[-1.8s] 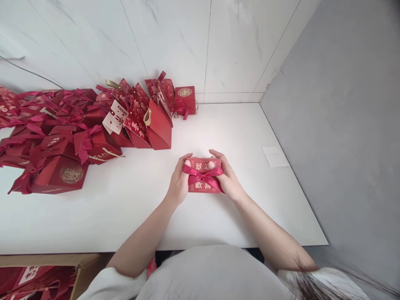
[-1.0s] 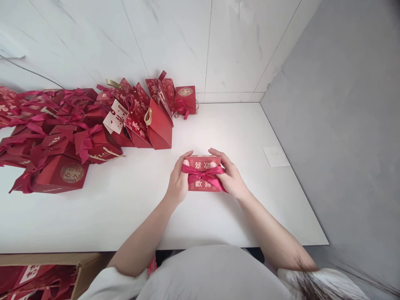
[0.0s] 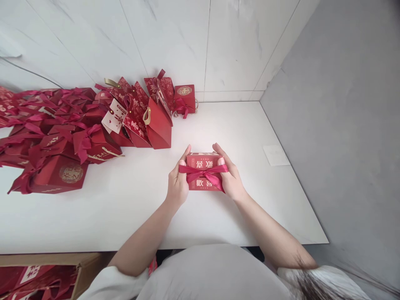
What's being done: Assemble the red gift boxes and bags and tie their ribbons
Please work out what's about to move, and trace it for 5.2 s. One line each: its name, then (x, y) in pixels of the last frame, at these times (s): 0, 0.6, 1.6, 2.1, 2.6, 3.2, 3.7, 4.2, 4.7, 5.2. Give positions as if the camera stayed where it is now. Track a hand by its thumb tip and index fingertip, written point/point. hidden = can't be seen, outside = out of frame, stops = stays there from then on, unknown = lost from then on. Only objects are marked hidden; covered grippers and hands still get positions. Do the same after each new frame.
red gift box with ribbon bow: (204, 172) (205, 171) (204, 175) (203, 176) (199, 179) (202, 181) (205, 179) (204, 173) stops
left hand: (184, 160)/(189, 147) (184, 161)/(188, 147) (190, 164)/(194, 159) (186, 170)/(186, 175) (194, 189)/(187, 203) (188, 172)/(188, 166) (198, 176)/(200, 171) (198, 177)/(186, 182) (196, 176)/(190, 193) (197, 185)/(188, 201)
right hand: (219, 158)/(215, 145) (220, 157)/(214, 144) (215, 163)/(209, 152) (217, 166)/(210, 160) (200, 176)/(198, 173) (212, 181)/(206, 184) (211, 177)/(205, 175) (208, 170)/(205, 167) (209, 172)/(206, 170) (208, 174)/(206, 172)

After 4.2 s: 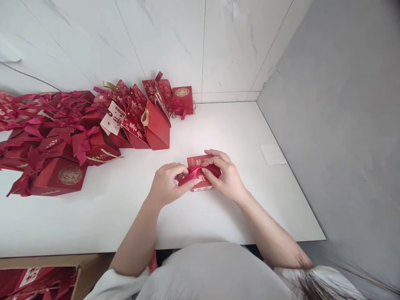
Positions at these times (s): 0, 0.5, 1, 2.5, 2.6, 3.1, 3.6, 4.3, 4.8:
left hand: (195, 177)/(184, 182) (193, 176)/(188, 192) (195, 185)/(187, 201) (201, 173)/(202, 173) stops
right hand: (205, 169)/(203, 167) (206, 172)/(204, 169) (205, 174)/(204, 172) (216, 165)/(213, 164) (215, 161)/(215, 161) (217, 185)/(232, 191) (216, 180)/(229, 185) (215, 181)/(222, 182) (221, 182)/(230, 184)

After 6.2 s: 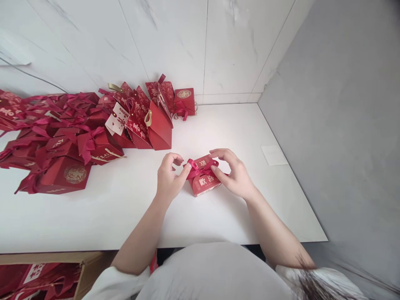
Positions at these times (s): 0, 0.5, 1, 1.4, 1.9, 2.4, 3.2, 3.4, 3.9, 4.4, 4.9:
left hand: (187, 164)/(183, 165) (194, 178)/(185, 186) (190, 169)/(187, 171) (193, 165)/(190, 164) (192, 153)/(191, 155) (194, 153)/(195, 157) (191, 152)/(194, 150) (189, 152)/(192, 149) (189, 157)/(187, 151) (193, 170)/(179, 177) (196, 172)/(184, 179)
right hand: (214, 167)/(209, 161) (205, 173)/(202, 172) (215, 167)/(211, 158) (217, 169)/(211, 163) (213, 160)/(209, 153) (217, 156)/(212, 155) (212, 157)/(212, 146) (212, 156)/(209, 150) (215, 160)/(212, 146) (206, 166)/(203, 164) (205, 168)/(202, 165)

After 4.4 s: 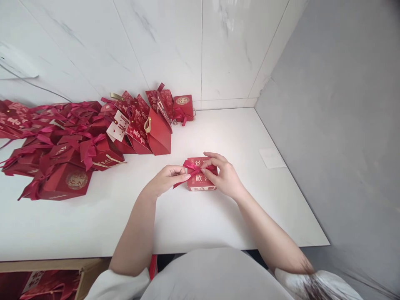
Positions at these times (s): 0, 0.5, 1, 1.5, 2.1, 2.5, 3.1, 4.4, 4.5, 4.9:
left hand: (192, 175)/(178, 182) (194, 176)/(183, 184) (189, 169)/(183, 175) (205, 172)/(204, 171) (203, 171)/(202, 173) (203, 172)/(202, 174) (189, 170)/(193, 167) (188, 165)/(179, 176) stops
right hand: (205, 170)/(202, 169) (203, 172)/(201, 169) (208, 169)/(206, 165) (210, 166)/(215, 170) (217, 171)/(225, 175) (221, 189)/(235, 193) (218, 171)/(211, 165) (215, 161)/(213, 167) (216, 159)/(214, 166) (217, 158)/(212, 161)

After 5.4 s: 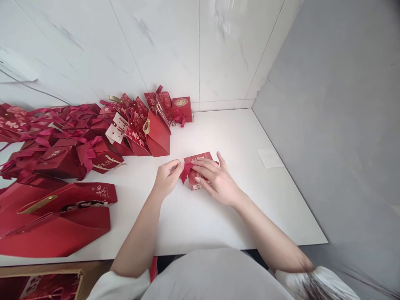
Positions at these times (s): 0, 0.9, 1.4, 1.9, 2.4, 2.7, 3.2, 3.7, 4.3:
red gift box with ribbon bow: (199, 170) (199, 169) (198, 161) (192, 154) (199, 151) (196, 155) (193, 155) (190, 156) (200, 179)
left hand: (184, 164)/(181, 175) (190, 160)/(186, 153) (191, 170)/(191, 158) (181, 157)/(187, 157) (192, 165)/(180, 148) (189, 168)/(191, 152) (180, 161)/(187, 150) (177, 162)/(186, 153) (176, 169)/(183, 155)
right hand: (198, 178)/(190, 171) (219, 162)/(216, 165) (214, 165)/(208, 147) (207, 165)/(205, 147) (199, 171)/(219, 144) (197, 177)/(211, 150) (203, 170)/(210, 148) (203, 171)/(207, 151) (215, 167)/(214, 147)

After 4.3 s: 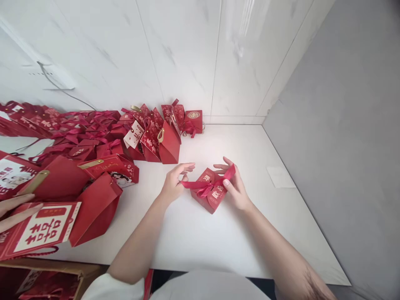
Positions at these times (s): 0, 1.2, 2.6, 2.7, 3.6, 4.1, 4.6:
red gift box with ribbon bow: (209, 190) (247, 215) stops
red triangular gift bag with snap flap: (97, 208) (97, 208) (170, 189) (171, 189) (212, 171) (222, 149) (236, 135)
red triangular gift bag with gold handle: (57, 180) (57, 180) (113, 196) (122, 195) (179, 169) (198, 160) (219, 144)
red triangular gift bag with couple photo: (114, 170) (114, 170) (114, 170) (150, 164) (174, 156) (186, 152) (209, 141)
left hand: (185, 177)/(194, 165) (136, 198)/(138, 190) (115, 184)/(112, 182) (125, 187)/(124, 185) unknown
right hand: (225, 180)/(225, 159) (235, 168)/(228, 165) (175, 179)/(172, 178) (178, 180)/(174, 177) (225, 157)/(225, 156) (219, 159)/(228, 150) (235, 143)/(244, 142)

